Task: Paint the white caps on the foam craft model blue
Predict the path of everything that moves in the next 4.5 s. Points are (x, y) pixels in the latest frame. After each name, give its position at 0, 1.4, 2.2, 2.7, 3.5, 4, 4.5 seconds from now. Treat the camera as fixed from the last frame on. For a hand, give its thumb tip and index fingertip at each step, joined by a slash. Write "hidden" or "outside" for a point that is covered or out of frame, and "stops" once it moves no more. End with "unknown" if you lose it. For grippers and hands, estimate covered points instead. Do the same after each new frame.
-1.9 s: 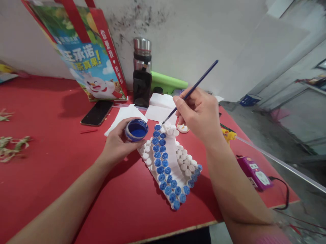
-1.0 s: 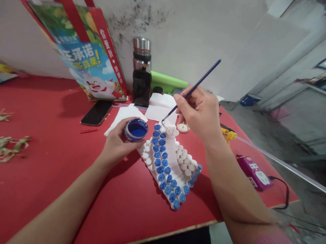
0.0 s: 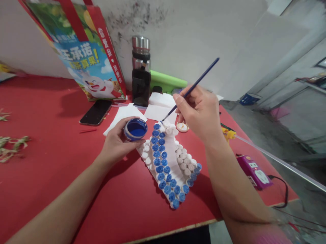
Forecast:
right hand: (172, 96)/(179, 103) (172, 94)/(179, 103) (166, 97)/(173, 105) (166, 99)/(175, 106) (166, 98)/(174, 106) (167, 98)/(173, 105) (170, 96)/(178, 104)

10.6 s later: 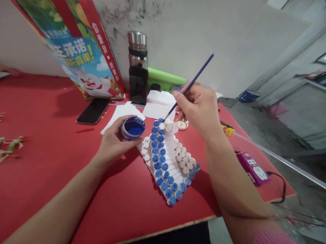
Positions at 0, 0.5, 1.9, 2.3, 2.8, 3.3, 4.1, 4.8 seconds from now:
right hand: (171, 91)/(178, 101) (170, 92)/(175, 98) (165, 96)/(169, 101) (167, 94)/(174, 103) (170, 92)/(177, 101) (171, 89)/(178, 100) (171, 88)/(179, 100) (167, 94)/(173, 102)

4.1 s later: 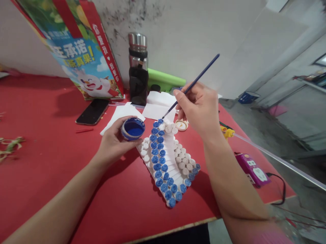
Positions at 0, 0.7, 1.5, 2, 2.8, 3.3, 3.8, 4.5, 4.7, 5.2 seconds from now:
right hand: (171, 89)/(179, 100) (167, 95)/(173, 102) (172, 91)/(175, 98) (170, 90)/(175, 99) (168, 92)/(173, 100) (169, 91)/(173, 98) (169, 92)/(176, 100) (168, 96)/(176, 105) (171, 93)/(177, 102) (169, 95)/(174, 103)

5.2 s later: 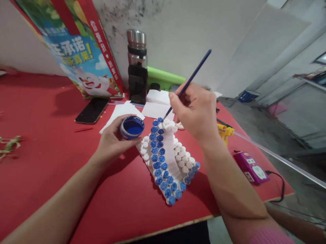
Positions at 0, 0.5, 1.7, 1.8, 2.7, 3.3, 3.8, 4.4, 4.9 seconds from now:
blue paint jar: (132, 127) (132, 128) (129, 126) (128, 125) (122, 123) (126, 125) stops
blue paintbrush: (187, 85) (186, 85) (210, 149) (209, 158) (198, 189) (207, 131) (194, 134) (192, 133) (190, 136)
foam craft model with caps: (168, 161) (168, 161) (168, 161) (166, 161) (162, 160) stops
left hand: (146, 138)/(135, 119) (145, 138)/(135, 119) (142, 135)/(131, 118) (141, 134)/(131, 118) (137, 131)/(124, 116) (140, 134)/(128, 118) stops
right hand: (168, 93)/(173, 102) (166, 93)/(173, 100) (194, 152)/(195, 143) (190, 166)/(195, 153) (175, 202)/(186, 180) (203, 121)/(203, 120) (187, 128)/(187, 123) (185, 139)/(184, 130) (182, 139)/(183, 131)

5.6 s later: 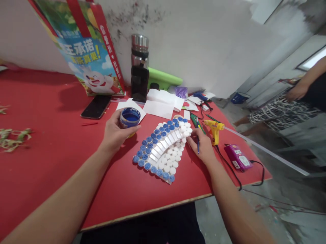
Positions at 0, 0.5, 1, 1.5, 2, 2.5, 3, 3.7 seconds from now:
blue paint jar: (130, 119) (129, 118) (126, 116) (131, 118) (128, 115) (123, 113) (127, 116) (123, 114)
blue paintbrush: (198, 137) (196, 148) (192, 150) (194, 152) (190, 149) (190, 148) (192, 154) (194, 146)
foam craft model with caps: (164, 149) (158, 151) (157, 151) (158, 150) (156, 148) stops
left hand: (142, 127)/(131, 113) (142, 125)/(131, 111) (138, 123)/(127, 112) (143, 126)/(133, 115) (139, 123)/(130, 111) (139, 120)/(125, 107) (141, 123)/(129, 112) (139, 122)/(125, 111)
right hand: (187, 137)/(189, 136) (175, 159)/(186, 139) (174, 160)/(182, 145) (177, 158)/(183, 147) (176, 155)/(181, 146) (174, 157)/(180, 143) (177, 161)/(182, 153) (178, 146)/(188, 132)

